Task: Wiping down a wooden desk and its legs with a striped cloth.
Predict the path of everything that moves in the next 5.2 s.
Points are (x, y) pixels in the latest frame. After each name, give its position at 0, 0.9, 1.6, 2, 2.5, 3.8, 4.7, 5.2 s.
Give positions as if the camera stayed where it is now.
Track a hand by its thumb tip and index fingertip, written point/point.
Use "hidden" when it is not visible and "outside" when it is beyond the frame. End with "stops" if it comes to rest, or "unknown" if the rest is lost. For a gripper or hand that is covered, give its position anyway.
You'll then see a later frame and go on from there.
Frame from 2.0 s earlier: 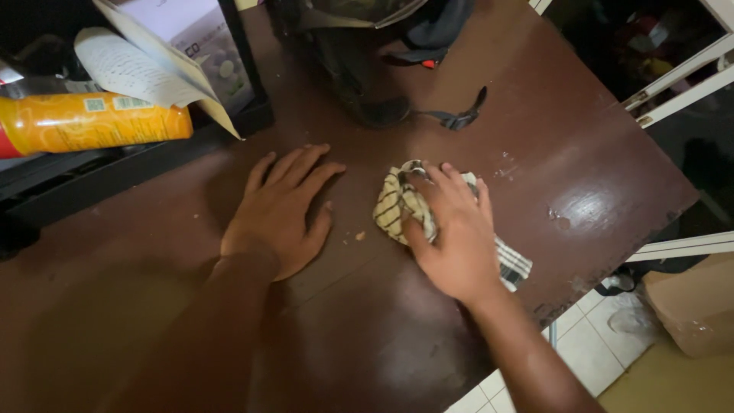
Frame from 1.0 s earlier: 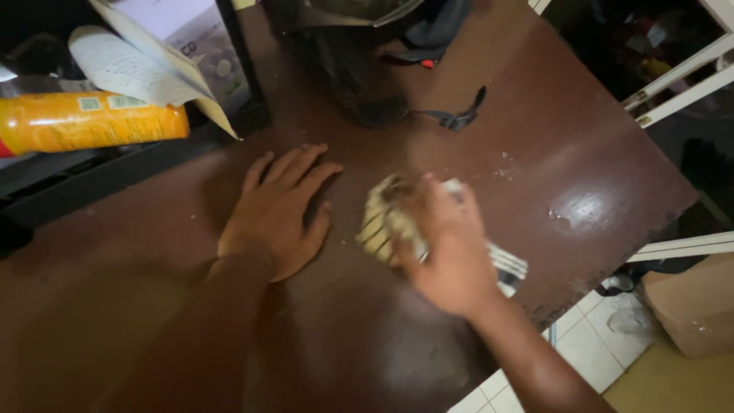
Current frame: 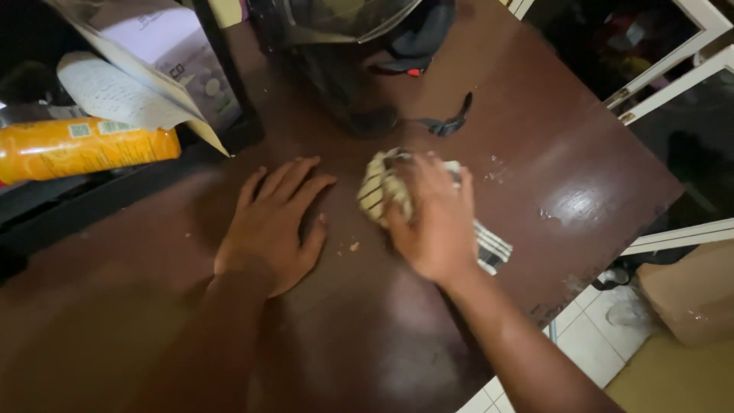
white cloth with black stripes: (401, 197) (381, 225) (424, 203) (413, 194) (387, 178) (323, 170) (312, 155) (317, 150)
left hand: (321, 221)/(328, 178) (319, 221)/(327, 174) (318, 218)/(323, 175) (317, 219)/(324, 173) (319, 218)/(322, 173) (274, 174)/(245, 138) (280, 181)/(253, 139) (277, 176)/(257, 138)
right hand: (393, 206)/(402, 166) (368, 246)/(370, 201) (414, 208)/(428, 172) (401, 203)/(416, 169) (376, 187)/(395, 139) (273, 189)/(262, 148) (283, 171)/(282, 126) (283, 158)/(274, 117)

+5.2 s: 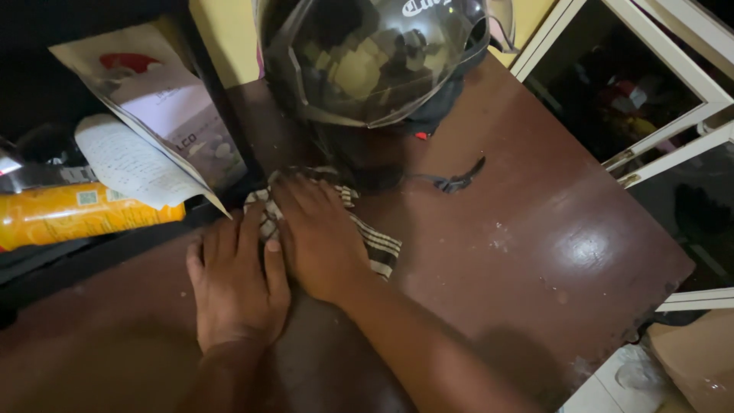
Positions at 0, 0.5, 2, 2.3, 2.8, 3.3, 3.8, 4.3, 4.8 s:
white cloth with black stripes: (315, 216) (318, 221) (138, 276) (129, 279) (89, 336) (107, 331) (117, 298) (149, 274) (109, 295)
left hand: (272, 243)/(257, 203) (277, 250)/(259, 213) (54, 359)/(71, 328) (28, 372)/(45, 349) (43, 353)/(42, 340) (10, 377)/(12, 356) outside/(3, 365) (20, 380)/(24, 366) (21, 383)/(27, 366)
right hand: (281, 223)/(276, 182) (278, 245)/(270, 200) (107, 295)/(161, 249) (97, 300)/(149, 259) (52, 357)/(74, 302) (63, 359)/(72, 298) (78, 327)/(119, 268) (152, 295)/(170, 258) (111, 315)/(127, 271)

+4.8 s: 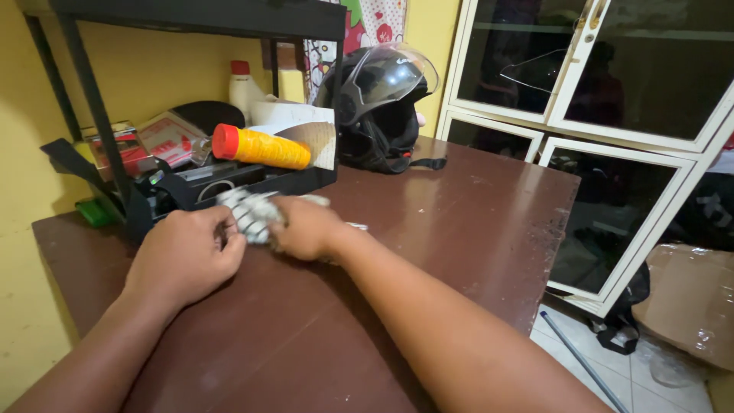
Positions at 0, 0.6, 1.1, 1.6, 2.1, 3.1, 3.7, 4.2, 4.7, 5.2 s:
white cloth with black stripes: (264, 218) (271, 214) (302, 204) (279, 210) (252, 225) (268, 216) (276, 211) (263, 207) (284, 193) (287, 178)
left hand: (237, 236)/(231, 237) (241, 239)/(228, 246) (240, 240)/(224, 249) (241, 242)/(224, 251) (243, 241)/(228, 247) (241, 240)/(223, 252) (240, 238)/(229, 237) (239, 213)/(235, 188) (246, 153)/(237, 113) (258, 151)/(248, 115)
right hand: (271, 223)/(273, 204) (279, 222)/(275, 199) (302, 212)/(305, 196) (287, 218)/(285, 196) (270, 230)/(264, 215) (274, 226)/(274, 204) (280, 219)/(289, 195) (276, 215)/(280, 193) (298, 193)/(306, 169) (297, 177)/(308, 155)

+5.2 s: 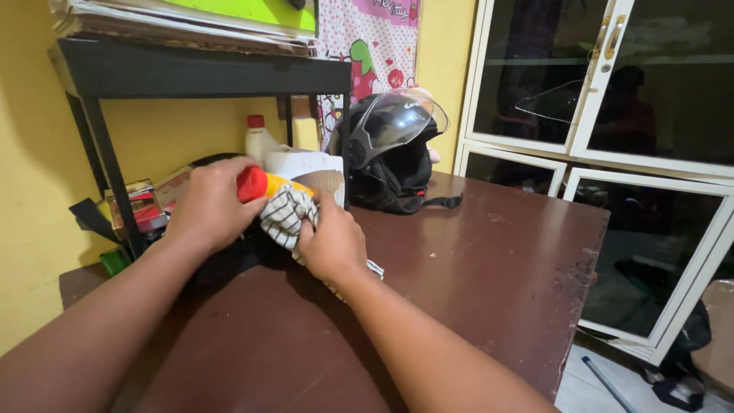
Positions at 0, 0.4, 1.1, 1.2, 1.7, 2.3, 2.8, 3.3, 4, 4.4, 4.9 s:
white cloth with black stripes: (294, 224) (307, 185) (276, 229) (275, 228) (299, 211) (256, 244) (281, 227) (287, 238) (290, 240) (289, 257) (292, 183)
orange bottle with red cap: (278, 188) (258, 197) (239, 214) (240, 213) (271, 194) (212, 181) (251, 209) (243, 218) (257, 229) (256, 206) (257, 194)
left hand: (266, 199)/(257, 166) (253, 165)/(230, 144) (199, 165)/(256, 157) (200, 171)/(255, 164) (279, 190)/(276, 172) (183, 172)/(220, 164) (239, 185)/(245, 172) (215, 188)/(250, 182) (244, 186)/(264, 188) (248, 191)/(251, 169) (273, 202)/(257, 159)
right hand: (304, 223)/(314, 201) (320, 187)/(330, 163) (274, 186)/(260, 185) (270, 183)/(253, 180) (296, 177)/(292, 166) (262, 207)/(263, 211) (283, 205)/(289, 181) (291, 230)/(282, 198) (291, 229)/(289, 195) (290, 247)/(279, 211) (301, 174)/(298, 146)

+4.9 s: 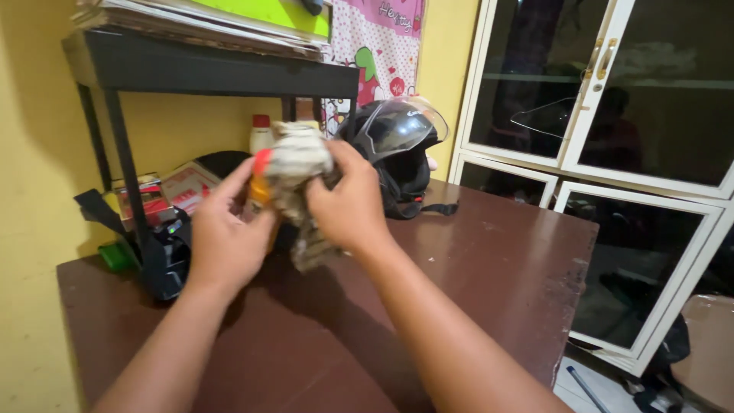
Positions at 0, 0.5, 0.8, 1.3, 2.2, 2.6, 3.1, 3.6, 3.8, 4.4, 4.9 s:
white cloth with black stripes: (298, 184) (289, 194) (293, 206) (315, 227) (319, 289) (306, 280) (300, 288) stops
orange bottle with red cap: (262, 193) (256, 201) (252, 206) (247, 214) (213, 167) (239, 160) (235, 141) (231, 178) (226, 181) (231, 188) (210, 190)
left hand: (279, 201)/(264, 158) (276, 214)/(275, 177) (277, 222)/(277, 190) (254, 192)/(232, 168) (229, 159)/(177, 123) (254, 143)/(219, 106) (255, 143)/(229, 110) (246, 197)/(264, 159) (245, 203)/(268, 164) (234, 214)/(262, 165) (256, 219)/(284, 166)
right hand: (308, 175)/(306, 147) (311, 175)/(298, 150) (303, 182)/(297, 161) (319, 187)/(328, 179) (299, 257)/(307, 232) (299, 254)/(302, 227) (294, 263)/(292, 236) (291, 264)/(286, 236) (292, 265)/(287, 238) (293, 265)/(288, 237) (287, 273)/(283, 242)

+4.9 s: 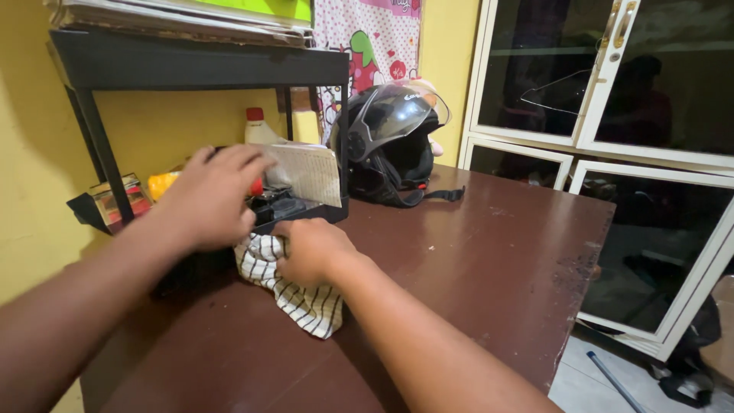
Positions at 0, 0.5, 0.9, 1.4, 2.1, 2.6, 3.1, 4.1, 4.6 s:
white cloth with black stripes: (291, 285) (268, 283) (263, 281) (280, 320) (311, 339) (286, 374) (324, 330) (346, 329) (340, 372)
left hand: (246, 213)/(270, 157) (237, 337)/(240, 278) (225, 323)/(213, 304) (219, 325)/(217, 311) (234, 334)/(238, 312) (244, 331)/(247, 307) (229, 343)/(235, 311) (263, 395)/(237, 337) outside
right hand: (280, 266)/(277, 235) (247, 283)/(257, 246) (242, 282)/(259, 250) (263, 331)/(283, 284) (293, 361)/(316, 299) (278, 403)/(297, 324) (329, 358)/(318, 297) (334, 362)/(330, 298) outside/(328, 360)

